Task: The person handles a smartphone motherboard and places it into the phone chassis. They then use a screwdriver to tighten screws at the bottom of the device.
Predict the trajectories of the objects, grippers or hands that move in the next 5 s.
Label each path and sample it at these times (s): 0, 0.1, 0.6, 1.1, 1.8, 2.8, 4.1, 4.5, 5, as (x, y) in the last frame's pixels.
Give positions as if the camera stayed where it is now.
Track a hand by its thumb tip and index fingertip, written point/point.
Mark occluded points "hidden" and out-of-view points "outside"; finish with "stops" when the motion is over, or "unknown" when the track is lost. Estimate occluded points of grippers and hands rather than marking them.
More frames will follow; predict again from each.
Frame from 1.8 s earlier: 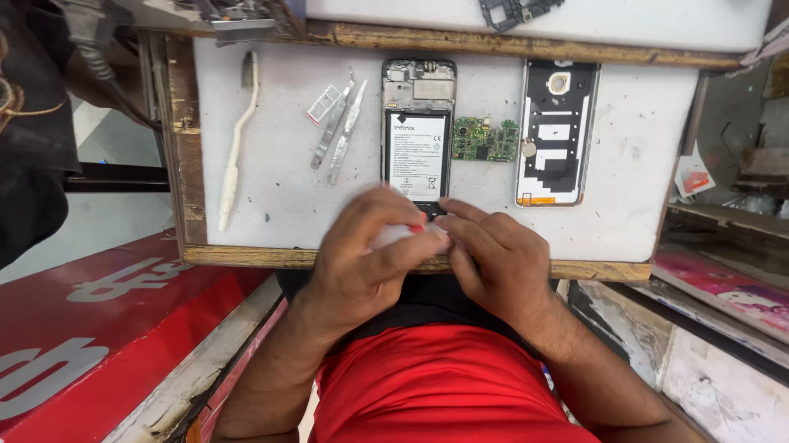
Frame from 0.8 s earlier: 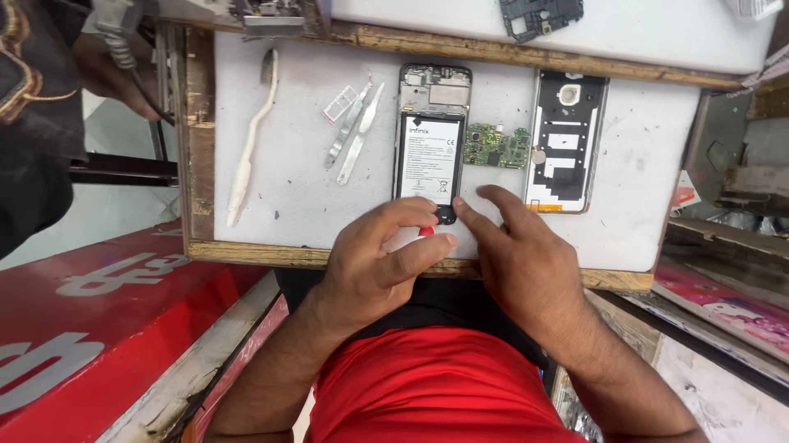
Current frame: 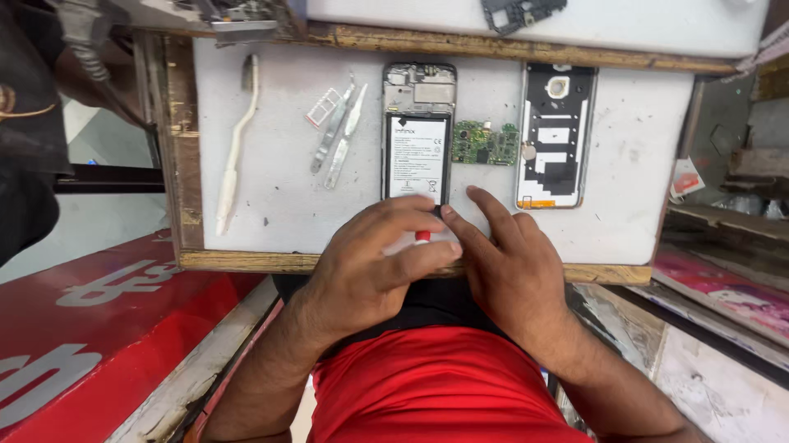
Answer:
red-handled screwdriver: (423, 234) (423, 229) (423, 229) (381, 203) (416, 196) (475, 195) (407, 218) (391, 211) (390, 214)
green phone motherboard: (486, 144) (486, 144) (486, 144) (486, 144) (486, 144) (486, 144) (500, 148) (507, 154) (507, 154)
left hand: (432, 250)/(452, 246) (433, 256)/(446, 248) (438, 241)/(449, 234) (396, 204)/(394, 171) (429, 204)/(415, 191) (453, 203)/(454, 195) (417, 214)/(420, 185) (408, 199)/(407, 186) (404, 201)/(400, 192)
right hand: (472, 248)/(450, 209) (473, 251)/(450, 210) (468, 247)/(449, 210) (468, 252)/(446, 213) (464, 252)/(445, 213) (482, 236)/(473, 219) (492, 170)/(507, 132) (457, 193)/(470, 187) (449, 204)/(461, 210)

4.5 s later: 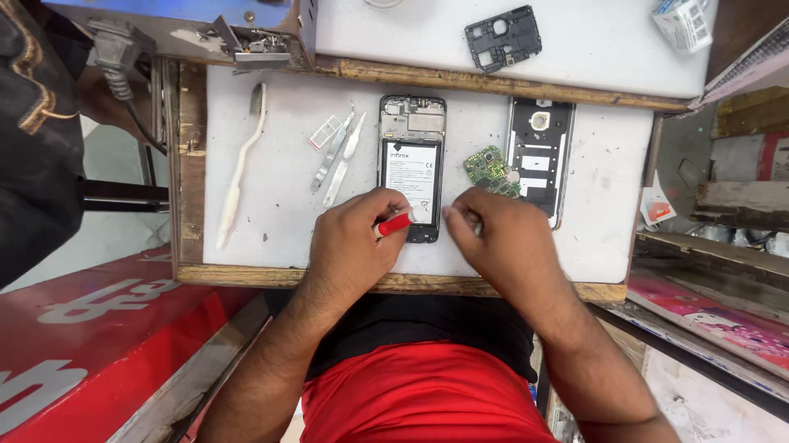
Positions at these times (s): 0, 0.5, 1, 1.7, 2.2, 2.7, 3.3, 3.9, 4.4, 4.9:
red-handled screwdriver: (387, 228) (387, 230) (414, 207) (418, 226) (423, 257) (417, 268) (414, 256) (417, 249) stops
left hand: (403, 217)/(403, 205) (400, 218)/(396, 210) (428, 204)/(424, 189) (431, 220)/(429, 210) (435, 250)/(430, 244) (430, 259)/(424, 254) (428, 248)/(425, 239) (430, 240)/(424, 235) stops
right hand: (448, 212)/(460, 207) (441, 223)/(452, 228) (446, 257)/(442, 227) (451, 257)/(444, 230) (454, 254)/(449, 232) (455, 251)/(448, 231) (453, 252)/(447, 227) stops

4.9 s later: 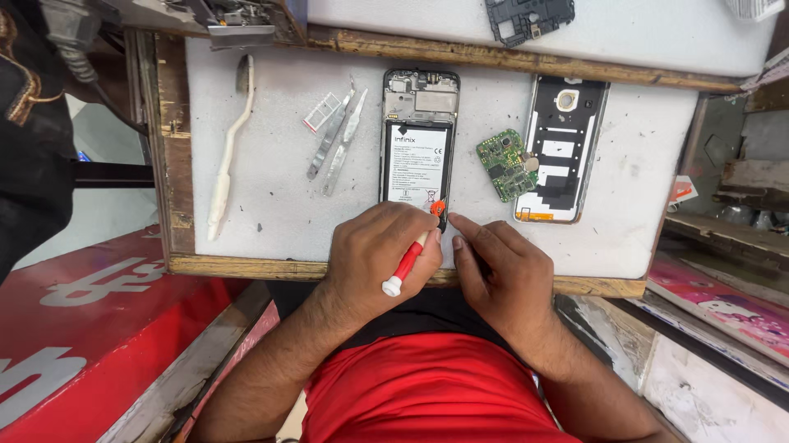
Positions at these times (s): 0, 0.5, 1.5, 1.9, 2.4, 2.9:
red-handled screwdriver: (419, 244) (421, 251) (241, 185) (267, 178) (271, 169) (271, 169)
left hand: (434, 232)/(428, 223) (435, 242)/(426, 236) (261, 190)/(240, 158) (268, 203)/(264, 160) (403, 236)/(390, 209) (404, 237)/(392, 207)
right hand: (460, 241)/(455, 212) (459, 239)/(454, 213) (445, 244)/(435, 217) (445, 244)/(436, 219) (442, 214)/(440, 197) (437, 212)/(443, 201)

